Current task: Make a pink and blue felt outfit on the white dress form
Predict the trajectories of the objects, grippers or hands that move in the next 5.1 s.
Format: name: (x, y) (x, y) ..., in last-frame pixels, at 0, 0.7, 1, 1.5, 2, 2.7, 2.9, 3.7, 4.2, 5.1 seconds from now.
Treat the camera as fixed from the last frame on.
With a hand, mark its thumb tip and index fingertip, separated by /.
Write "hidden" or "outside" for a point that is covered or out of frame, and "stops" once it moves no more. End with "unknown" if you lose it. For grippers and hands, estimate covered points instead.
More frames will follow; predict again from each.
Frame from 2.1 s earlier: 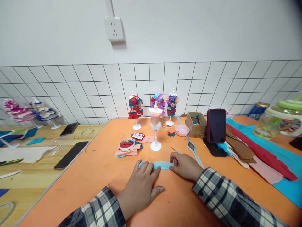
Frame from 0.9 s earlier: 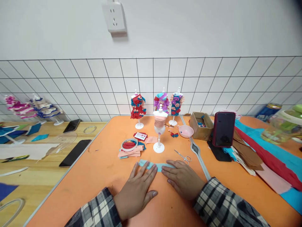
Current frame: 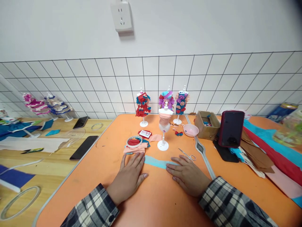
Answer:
light blue felt strip: (159, 163) (164, 167) (163, 165) (162, 166) (160, 167) (160, 166) (160, 166) (159, 166) (160, 169) (164, 170)
left hand: (147, 174)/(148, 159) (155, 166)/(156, 171) (155, 166)/(155, 169) (153, 165)/(155, 168) (150, 165)/(150, 167) (148, 161)/(148, 165) (148, 161)/(147, 165) (149, 162)/(146, 164) (146, 166)/(146, 165) (163, 196)/(165, 168)
right hand: (174, 178)/(165, 172) (172, 175)/(169, 169) (170, 171)/(171, 173) (172, 171)/(171, 171) (173, 168)/(171, 171) (173, 169)/(170, 170) (174, 168)/(171, 169) (172, 168)/(172, 172) (173, 168)/(174, 172) (173, 167)/(175, 172)

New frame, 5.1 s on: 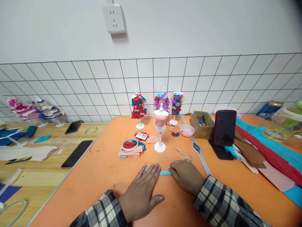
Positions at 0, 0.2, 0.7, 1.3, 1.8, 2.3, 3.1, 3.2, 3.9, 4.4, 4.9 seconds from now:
left hand: (162, 200)/(163, 170) (159, 188)/(159, 165) (147, 173)/(148, 174) (147, 168)/(147, 168) (152, 176)/(157, 171) (171, 198)/(162, 172) (173, 193)/(165, 172) (173, 192)/(166, 171) (167, 192)/(163, 173) (165, 194)/(165, 174) (165, 195)/(164, 173)
right hand: (171, 168)/(172, 174) (171, 169)/(173, 174) (171, 170)/(173, 175) (172, 169)/(173, 174) (171, 169)/(173, 173) (171, 170)/(175, 173) (174, 173)/(171, 163) (171, 186)/(167, 167) (180, 184)/(174, 165) (179, 187)/(172, 169) (185, 179)/(178, 164)

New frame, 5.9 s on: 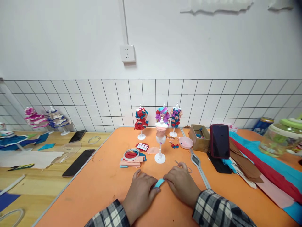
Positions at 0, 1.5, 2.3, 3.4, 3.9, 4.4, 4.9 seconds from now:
light blue felt strip: (159, 183) (161, 190) (155, 173) (170, 163) (164, 181) (166, 159) (159, 130)
left hand: (159, 188)/(159, 189) (156, 189)/(158, 199) (162, 175)/(169, 176) (168, 172)/(173, 179) (178, 174)/(179, 187) (168, 162)/(164, 171) (144, 125)/(147, 117)
right hand: (168, 178)/(164, 181) (167, 187)/(162, 185) (168, 179)/(161, 176) (181, 141)/(180, 141) (169, 169)/(164, 166) (171, 156)/(172, 157) (164, 128)/(166, 131)

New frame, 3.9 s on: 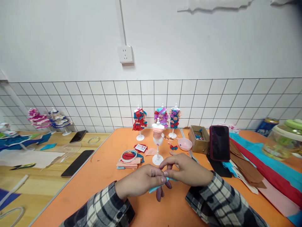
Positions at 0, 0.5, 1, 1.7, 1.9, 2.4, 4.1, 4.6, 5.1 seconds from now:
light blue felt strip: (158, 186) (160, 163) (155, 133) (159, 134) (159, 135) (159, 134) (138, 165) (131, 164) (144, 131)
white dress form with pink felt bodice: (158, 137) (158, 137) (158, 137) (156, 138) (155, 140) (157, 141) (143, 160) (138, 166) (148, 137)
left hand: (171, 180)/(172, 193) (162, 166)/(159, 176) (139, 127)/(144, 120) (152, 136)/(158, 137) (151, 136)/(157, 140) (151, 139)/(158, 141) unknown
right hand: (163, 174)/(159, 170) (166, 160)/(167, 162) (160, 131)/(161, 134) (160, 131)/(162, 132) (162, 133)/(165, 134) (162, 126)/(164, 127) (149, 156)/(143, 150) (147, 161)/(143, 159) (151, 135)/(149, 131)

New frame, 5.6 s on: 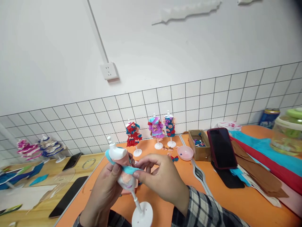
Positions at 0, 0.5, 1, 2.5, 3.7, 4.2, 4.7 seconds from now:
light blue felt strip: (116, 162) (131, 183) (127, 183) (130, 156) (125, 162) (126, 163) (128, 185)
white dress form with pink felt bodice: (123, 171) (128, 186) (125, 185) (110, 191) (115, 196) (118, 190) (123, 180)
left hand: (120, 163)/(127, 155) (119, 177)/(132, 176) (119, 173)/(134, 175) (109, 192)/(134, 163) (119, 179)/(139, 161) (121, 173)/(133, 162) (112, 172)/(129, 161)
right hand: (135, 175)/(134, 169) (140, 178)/(137, 179) (140, 179)/(135, 184) (150, 170)/(144, 155) (146, 170)/(136, 170) (139, 178)/(130, 186) (136, 180)/(126, 178)

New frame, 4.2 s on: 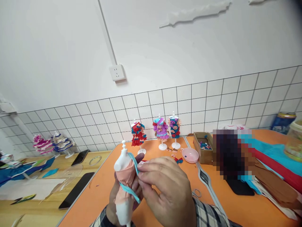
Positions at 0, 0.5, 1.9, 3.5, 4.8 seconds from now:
light blue felt strip: (134, 161) (135, 182) (130, 164) (149, 168) (160, 193)
white dress form with pink felt bodice: (125, 186) (130, 177) (130, 188) (148, 184) (159, 206)
left hand: (128, 170)/(139, 161) (120, 169)/(136, 159) (128, 185)/(136, 171) unknown
right hand: (146, 176)/(138, 182) (143, 177)/(133, 175) (143, 182)/(143, 187) (147, 177)/(151, 174) (159, 196)/(168, 203)

